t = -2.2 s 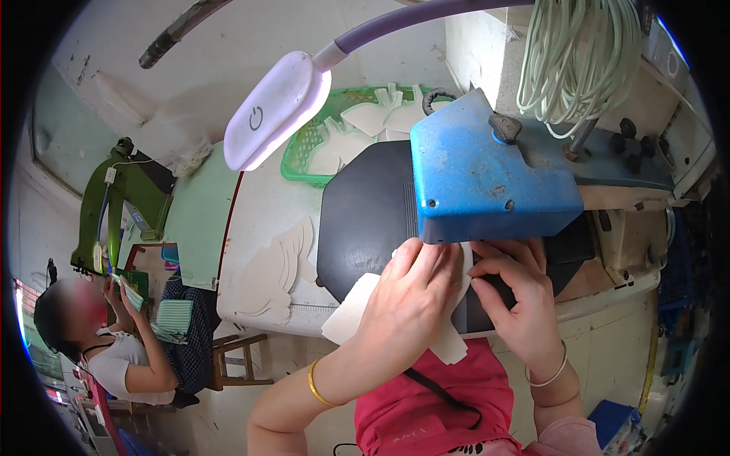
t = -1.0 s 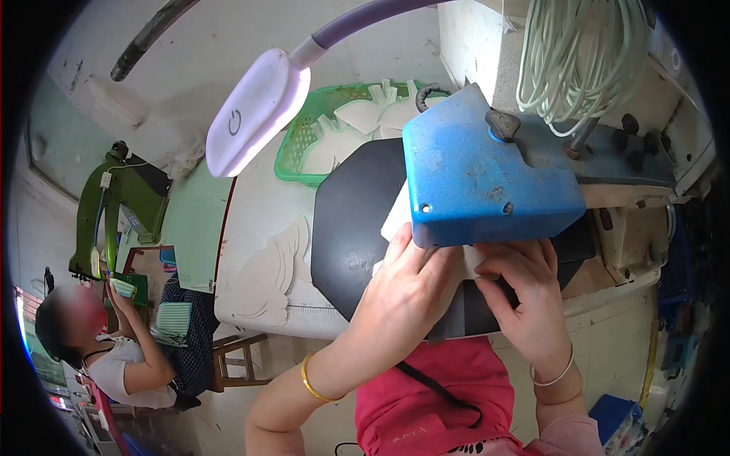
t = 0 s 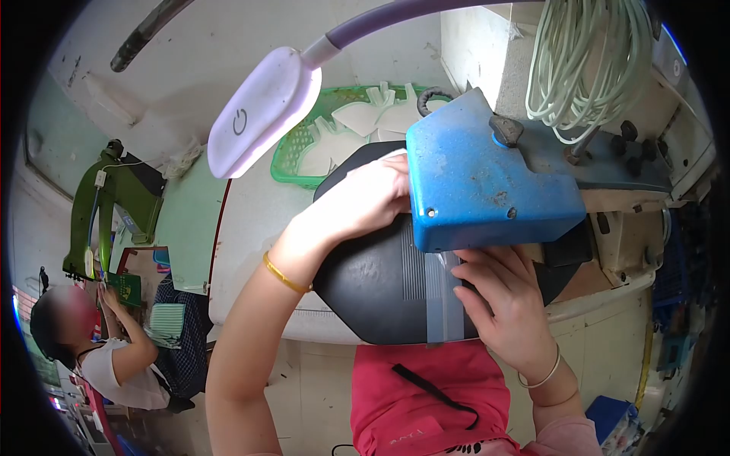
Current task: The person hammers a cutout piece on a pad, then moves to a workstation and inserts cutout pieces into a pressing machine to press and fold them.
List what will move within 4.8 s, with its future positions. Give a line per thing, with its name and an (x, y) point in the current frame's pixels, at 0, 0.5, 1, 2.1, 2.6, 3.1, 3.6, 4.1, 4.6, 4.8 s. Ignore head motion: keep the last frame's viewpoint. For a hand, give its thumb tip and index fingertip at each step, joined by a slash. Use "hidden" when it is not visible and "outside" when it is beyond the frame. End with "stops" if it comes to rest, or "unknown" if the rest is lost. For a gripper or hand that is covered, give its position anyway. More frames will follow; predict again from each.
cream butterfly-shaped cutout piece: (399, 156) (384, 289) (458, 304) (462, 301) (465, 294) (454, 276) (428, 258) (397, 216) (386, 201) (383, 195)
left hand: (420, 207)/(433, 193) (369, 296)/(372, 271) (444, 304)/(439, 271) (454, 300)/(450, 257) (460, 301)/(447, 253) (443, 280)/(437, 256) (416, 274)/(431, 250) (426, 282)/(442, 250) (431, 274)/(443, 249) (433, 274)/(441, 251)
right hand: (461, 292)/(465, 276) (453, 342)/(454, 314) (486, 309)/(488, 281) (475, 273)/(466, 243) (487, 269)/(487, 236) (490, 267)/(493, 241) (473, 275)/(482, 244) (468, 282)/(475, 245) (473, 279)/(475, 249) (474, 281)/(476, 254)

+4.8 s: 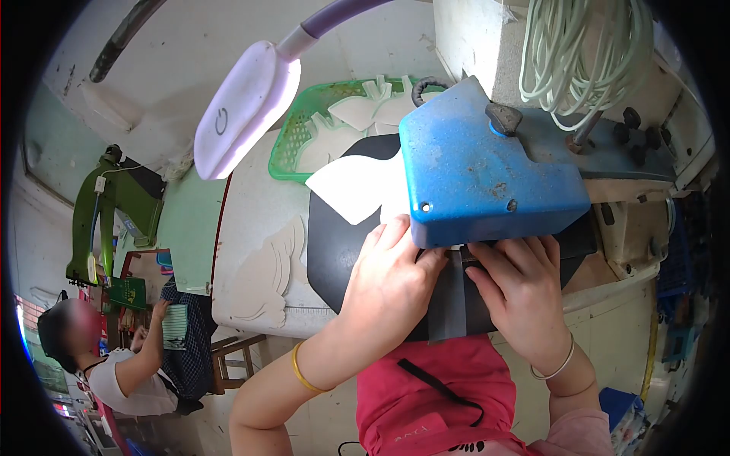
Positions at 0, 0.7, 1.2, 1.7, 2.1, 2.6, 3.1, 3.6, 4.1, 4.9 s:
cream butterfly-shaped cutout piece: (381, 189) (344, 141) (316, 142) stops
cream butterfly-shaped cutout piece: (258, 288) (258, 288) (259, 287) (247, 302) (398, 307) (403, 308) (402, 308) (404, 307) (411, 292) (426, 247)
left hand: (433, 270)/(441, 246) (309, 125)/(305, 119) (270, 258)/(259, 235) (231, 275)/(219, 247) (435, 289)/(441, 250) (440, 287)/(449, 245) (440, 288)/(450, 243) (440, 293)/(446, 245) (437, 282)/(445, 241) (436, 280)/(449, 232)
right hand: (475, 275)/(477, 248) (488, 332)/(485, 308) (468, 365)/(462, 348) (476, 375)/(470, 360) (473, 285)/(471, 267) (468, 271)/(466, 265) (466, 272)/(467, 267) (475, 283)/(478, 272) (476, 285)/(479, 271) (479, 277)/(483, 267)

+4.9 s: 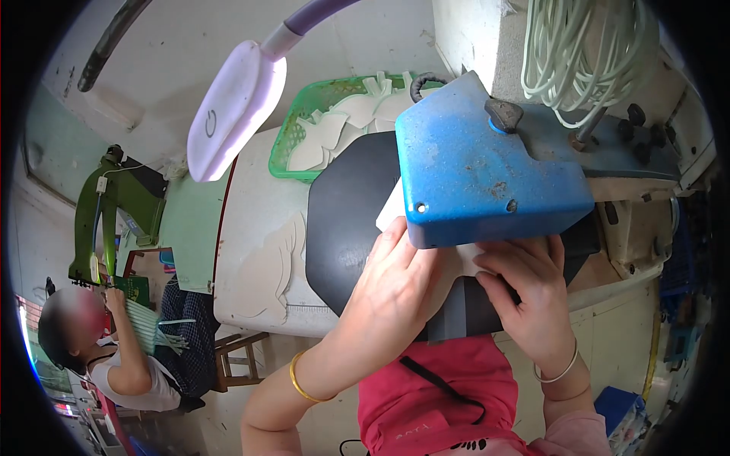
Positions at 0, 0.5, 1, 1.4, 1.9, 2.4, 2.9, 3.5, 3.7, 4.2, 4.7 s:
cream butterfly-shaped cutout piece: (427, 246) (426, 222) (380, 143) (365, 242) (457, 300) (467, 294) (472, 294) (470, 290) (466, 283) (433, 264) (401, 221)
left hand: (436, 280)/(450, 231) (429, 250)/(450, 218) (416, 183)/(431, 170) (361, 252)/(375, 236) (442, 305)/(443, 265) (450, 296)/(450, 259) (457, 295)/(456, 254) (453, 288)/(453, 254) (453, 283)/(446, 264) (421, 267)/(439, 242) (432, 275)/(447, 246)
right hand: (480, 277)/(485, 267) (482, 269)/(481, 246) (473, 280)/(474, 259) (471, 318)/(467, 288) (489, 309)/(494, 278) (491, 274)/(489, 236) (482, 265)/(467, 236) (497, 259)/(490, 237) (497, 255)/(490, 236) (482, 257)/(485, 238) (471, 269)/(478, 237)

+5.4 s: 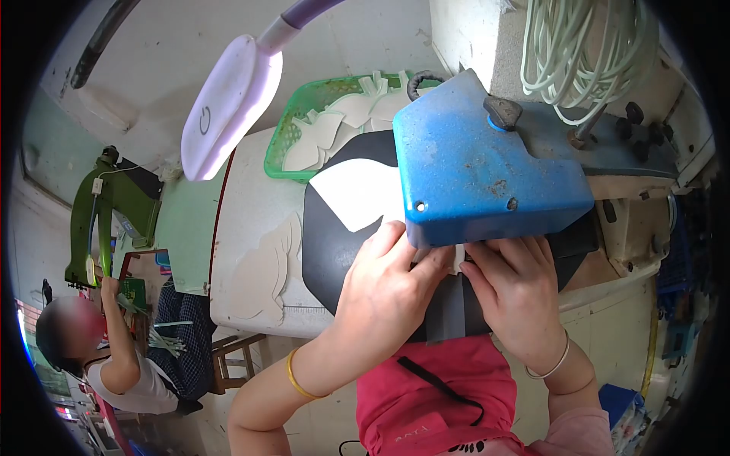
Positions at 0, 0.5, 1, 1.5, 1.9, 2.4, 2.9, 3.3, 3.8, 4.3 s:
cream butterfly-shaped cutout piece: (383, 201) (373, 183) (353, 153) (310, 148) stops
cream butterfly-shaped cutout piece: (258, 285) (258, 285) (258, 285) (258, 285) (247, 290) (213, 309) (397, 318) (403, 313) (406, 309) (409, 291)
left hand: (435, 274)/(447, 248) (429, 258)/(433, 245) (323, 142)/(319, 138) (258, 257)/(247, 237) (262, 265)/(243, 242) (224, 276)/(210, 255) (437, 296)/(444, 254) (443, 286)/(447, 245) (439, 287)/(448, 243) (426, 281)/(442, 241)
right hand: (470, 271)/(473, 241) (474, 275)/(477, 251) (486, 337)/(484, 315) (478, 366)/(471, 350) (472, 383)/(464, 368) (494, 372)/(489, 358) (468, 281)/(474, 275) (466, 272)/(470, 267) (479, 282)/(484, 274) (481, 283)/(484, 277)

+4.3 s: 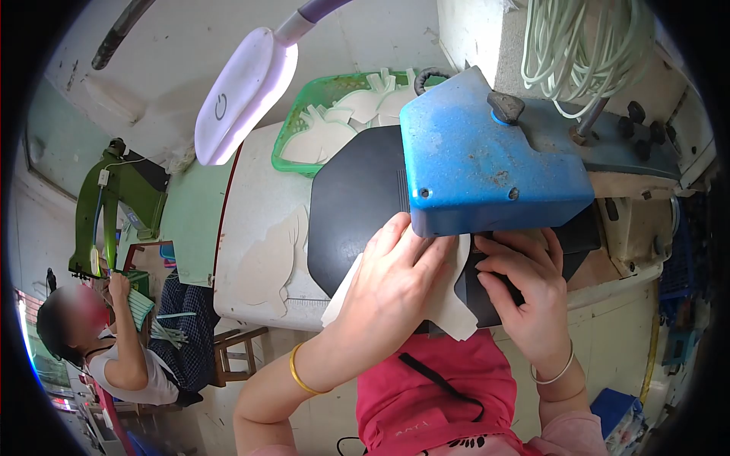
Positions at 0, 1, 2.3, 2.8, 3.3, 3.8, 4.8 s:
cream butterfly-shaped cutout piece: (413, 282) (431, 235) (441, 300) (476, 294) (476, 291) (474, 288) (459, 263)
left hand: (430, 273)/(446, 234) (442, 254)/(454, 226) (423, 305)/(440, 262) (458, 296)/(462, 255) (461, 289)/(461, 250) (461, 287)/(455, 250) (443, 266)/(438, 255)
right hand: (484, 277)/(487, 270) (486, 260)/(491, 252) (473, 315)/(467, 283) (494, 279)/(501, 246) (492, 261)/(486, 231) (483, 257)/(475, 225) (495, 247)/(490, 224)

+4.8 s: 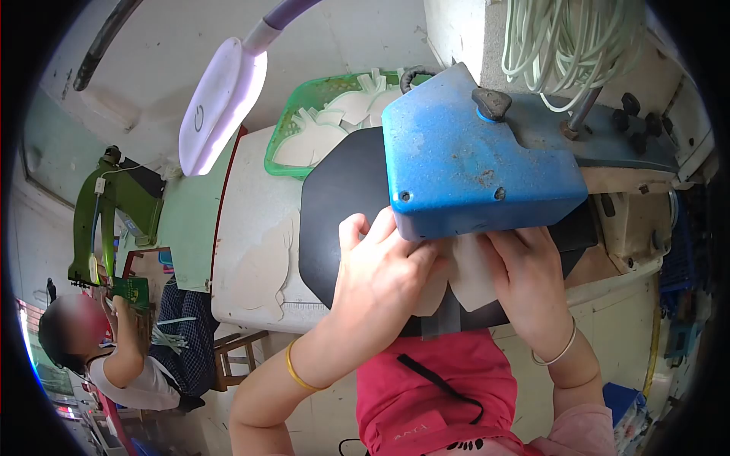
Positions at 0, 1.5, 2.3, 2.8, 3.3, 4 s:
cream butterfly-shaped cutout piece: (451, 264) (368, 188) (310, 150) (309, 138) stops
cream butterfly-shaped cutout piece: (261, 272) (261, 272) (261, 272) (231, 274) (315, 324) (395, 303)
left hand: (434, 267)/(428, 257) (427, 260)/(435, 239) (273, 119)/(261, 113) (282, 260)/(265, 240) (338, 269)/(335, 255) (428, 277)/(435, 242)
right hand: (487, 247)/(481, 224) (473, 257)/(474, 235) (484, 311)/(484, 290) (463, 336)/(464, 318) (478, 320)/(475, 303) (462, 277)/(462, 264)

